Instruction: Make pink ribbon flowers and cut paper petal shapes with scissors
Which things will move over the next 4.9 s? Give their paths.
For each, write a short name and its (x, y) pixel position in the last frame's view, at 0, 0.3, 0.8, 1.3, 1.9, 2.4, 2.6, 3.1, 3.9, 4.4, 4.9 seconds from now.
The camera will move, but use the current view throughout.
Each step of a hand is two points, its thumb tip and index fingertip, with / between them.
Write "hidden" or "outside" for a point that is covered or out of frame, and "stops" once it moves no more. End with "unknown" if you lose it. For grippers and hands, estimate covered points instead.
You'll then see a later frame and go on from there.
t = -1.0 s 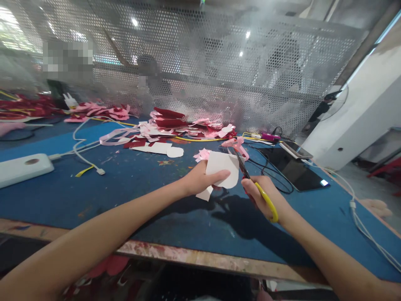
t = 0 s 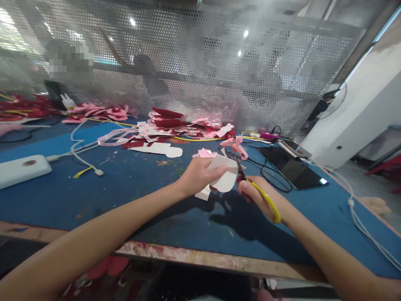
large white paper petal: (223, 173) (222, 172) (219, 168) (226, 178) (222, 175) (221, 172) (225, 163) (226, 174) (224, 176) (219, 170) (221, 175)
left hand: (227, 168)/(220, 178) (227, 168)/(223, 174) (222, 157)/(219, 163) (229, 169)/(226, 184) (225, 165)/(215, 180) (223, 161)/(215, 177) (225, 160)/(220, 171) (231, 177)/(224, 181) (229, 178)/(224, 185) (228, 173)/(224, 176) (229, 177)/(226, 180)
right hand: (237, 182)/(244, 196) (236, 182)/(249, 197) (235, 185)/(252, 195) (230, 189)/(232, 189) (231, 188)/(244, 197) (230, 183)/(250, 195) (235, 177)/(251, 191) (233, 185)/(240, 190) (231, 185)/(245, 196) (238, 184)/(238, 200) (233, 186)/(245, 199)

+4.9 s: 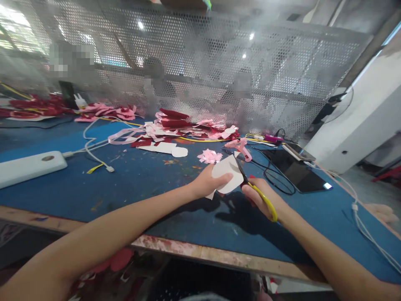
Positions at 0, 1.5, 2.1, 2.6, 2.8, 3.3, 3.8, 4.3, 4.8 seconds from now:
large white paper petal: (227, 175) (231, 171) (233, 174) (233, 175) (232, 175) (232, 178) (232, 180) (227, 180) (216, 181)
left hand: (236, 176)/(232, 180) (235, 171)/(223, 185) (238, 175)/(228, 185) (239, 178)/(227, 186) (239, 178)/(222, 185) (238, 181)/(224, 188) (239, 185)/(224, 189) (232, 186)/(215, 190) (219, 188)/(205, 190)
right hand: (239, 186)/(250, 199) (242, 184)/(251, 195) (241, 184)/(248, 190) (245, 187)/(253, 197) (243, 187)/(256, 197) (242, 186)/(252, 197) (241, 193)/(251, 198) (238, 190)/(256, 199) (232, 189)/(252, 202)

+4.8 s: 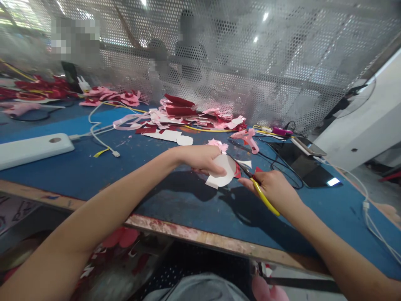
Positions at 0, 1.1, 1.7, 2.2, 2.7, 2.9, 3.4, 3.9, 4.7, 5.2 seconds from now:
yellow and red handled scissors: (254, 182) (277, 167) (281, 171) (285, 174) (285, 174) (281, 173) (280, 174) (297, 161) (286, 165) (273, 163)
large white paper petal: (223, 170) (197, 147) (188, 142) (182, 139) (182, 139) (183, 137) (184, 131) (198, 151) (196, 155) (211, 136)
small white paper petal: (185, 140) hidden hidden hidden hidden hidden hidden hidden (191, 161) (197, 155)
thin white paper offcut: (246, 164) (246, 164) (246, 164) (273, 187) hidden hidden hidden hidden hidden hidden
left hand: (225, 176)/(211, 178) (199, 152)/(187, 154) (202, 141)/(199, 139) (218, 160)/(220, 159) (214, 160)/(216, 157) (191, 148)/(197, 142) (183, 131)/(186, 129) (205, 149)/(200, 152) (194, 161)/(196, 152) (213, 127)/(213, 133)
right hand: (238, 179)/(257, 193) (264, 164)/(277, 174) (277, 185)/(269, 178) (269, 169)/(264, 163) (323, 140)/(306, 155) (283, 174)/(283, 169) (287, 180)/(288, 178) (280, 147)/(290, 154) (269, 157)/(281, 161) (257, 160)/(265, 164)

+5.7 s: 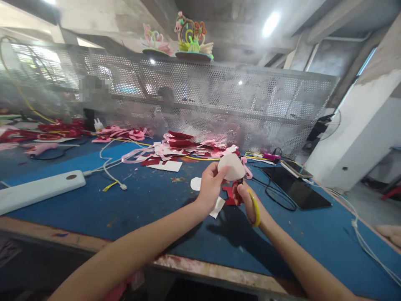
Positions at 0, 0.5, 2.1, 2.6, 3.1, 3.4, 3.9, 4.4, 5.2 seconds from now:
yellow and red handled scissors: (247, 194) (258, 184) (260, 189) (262, 189) (262, 189) (262, 189) (260, 189) stops
large white paper petal: (231, 167) (240, 164) (241, 170) (243, 172) (242, 171) (239, 169) (240, 169) (240, 170) (238, 165)
left hand: (230, 166)/(225, 169) (244, 166)/(240, 166) (246, 172)/(243, 178) (244, 169)/(241, 185) (243, 168)/(236, 184) (241, 166)/(234, 180) (242, 168)/(234, 180) (241, 168)/(234, 180) (242, 166)/(239, 168)
right hand: (238, 184)/(234, 192) (253, 175)/(240, 186) (254, 180)/(256, 199) (253, 180)/(248, 193) unknown

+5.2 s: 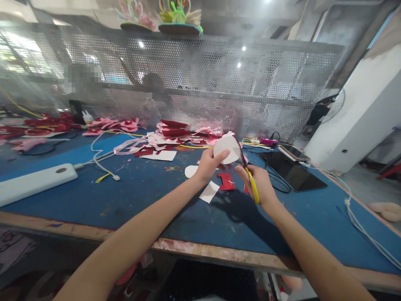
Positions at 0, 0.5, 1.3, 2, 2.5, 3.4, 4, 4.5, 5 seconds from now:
large white paper petal: (227, 150) (228, 159) (227, 157) (228, 161) (232, 157) (230, 159) (225, 158) (230, 161) (229, 157)
left hand: (231, 151)/(229, 153) (238, 162)/(234, 165) (234, 155)/(233, 156) (238, 160)/(235, 162) (237, 158)/(238, 162) (236, 160)/(231, 173) (232, 159)/(225, 170) (238, 164)/(237, 170) (237, 160)/(236, 156)

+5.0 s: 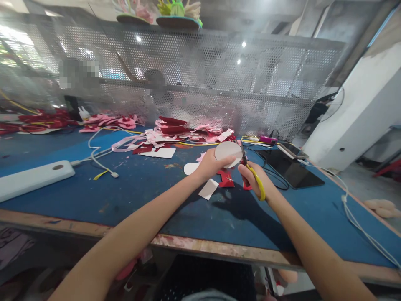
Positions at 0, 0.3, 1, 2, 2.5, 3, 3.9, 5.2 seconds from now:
yellow and red handled scissors: (249, 169) (244, 171) (242, 173) (243, 172) stops
left hand: (237, 157)/(236, 153) (233, 152)/(231, 150) (231, 156)/(229, 155) (230, 153)/(230, 153) (230, 152)/(229, 150) (236, 159)/(237, 154) (235, 161)/(235, 161) (235, 154)/(233, 161)
right hand: (236, 166)/(244, 176) (235, 167)/(237, 177) (235, 167)/(233, 178) (232, 168)/(242, 181) (231, 169)/(243, 183) (234, 169)/(241, 182) (233, 170)/(242, 181) (235, 167)/(239, 178)

